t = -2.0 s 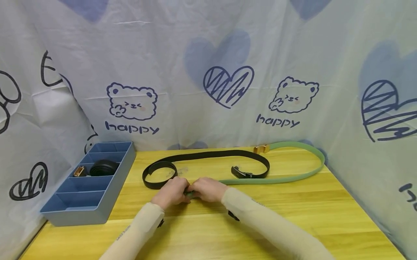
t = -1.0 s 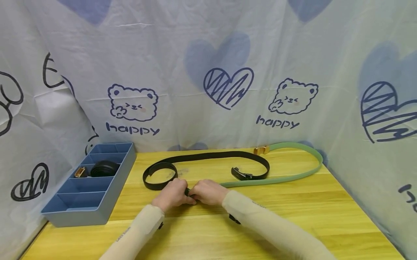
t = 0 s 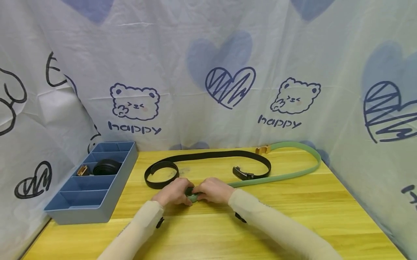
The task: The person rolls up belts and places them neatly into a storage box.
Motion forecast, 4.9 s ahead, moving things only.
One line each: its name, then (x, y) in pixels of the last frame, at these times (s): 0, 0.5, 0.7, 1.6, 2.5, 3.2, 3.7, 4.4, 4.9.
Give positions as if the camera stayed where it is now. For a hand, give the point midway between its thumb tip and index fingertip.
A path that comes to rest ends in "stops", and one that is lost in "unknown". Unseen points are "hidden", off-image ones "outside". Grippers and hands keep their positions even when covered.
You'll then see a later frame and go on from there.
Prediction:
left hand: (194, 194) (196, 196) (196, 197) (197, 198) (200, 197) stops

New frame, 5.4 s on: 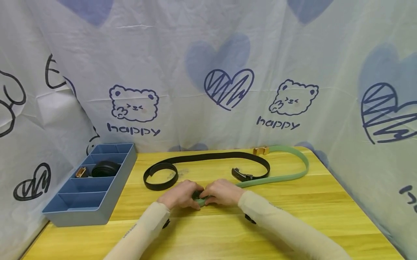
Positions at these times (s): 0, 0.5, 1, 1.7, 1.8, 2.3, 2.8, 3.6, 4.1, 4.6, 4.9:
green belt with gold buckle: (273, 179) (272, 180) (272, 180) (272, 184) (272, 184) (272, 186) (271, 187) (269, 188) stops

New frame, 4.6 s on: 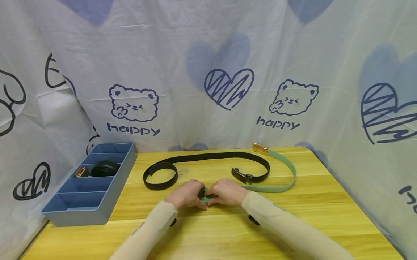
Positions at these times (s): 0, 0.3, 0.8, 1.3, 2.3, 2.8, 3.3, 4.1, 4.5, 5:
green belt with gold buckle: (268, 189) (268, 190) (267, 190) (266, 191) (265, 191) (264, 192) (266, 191) (262, 189) (261, 187) (259, 184)

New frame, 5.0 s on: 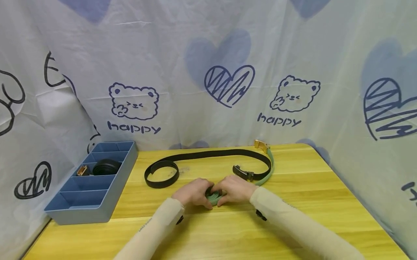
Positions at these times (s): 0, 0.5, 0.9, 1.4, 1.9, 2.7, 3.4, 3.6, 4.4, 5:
green belt with gold buckle: (261, 182) (259, 181) (257, 182) (256, 181) (255, 180) (219, 197) stops

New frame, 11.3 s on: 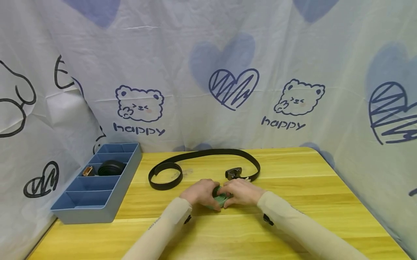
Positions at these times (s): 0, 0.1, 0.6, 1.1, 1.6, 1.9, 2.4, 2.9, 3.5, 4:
green belt with gold buckle: (222, 199) (221, 199) (221, 199) (219, 198) (219, 197) (218, 197) (219, 196) (220, 195) (217, 189) (213, 185)
left hand: (219, 197) (218, 197) (219, 199) (216, 200) (215, 198) (215, 198) (216, 190) (218, 187) (221, 184) (216, 183)
right hand: (218, 199) (218, 199) (217, 201) (217, 202) (217, 199) (217, 198) (217, 198) (218, 198) (219, 192) (216, 188)

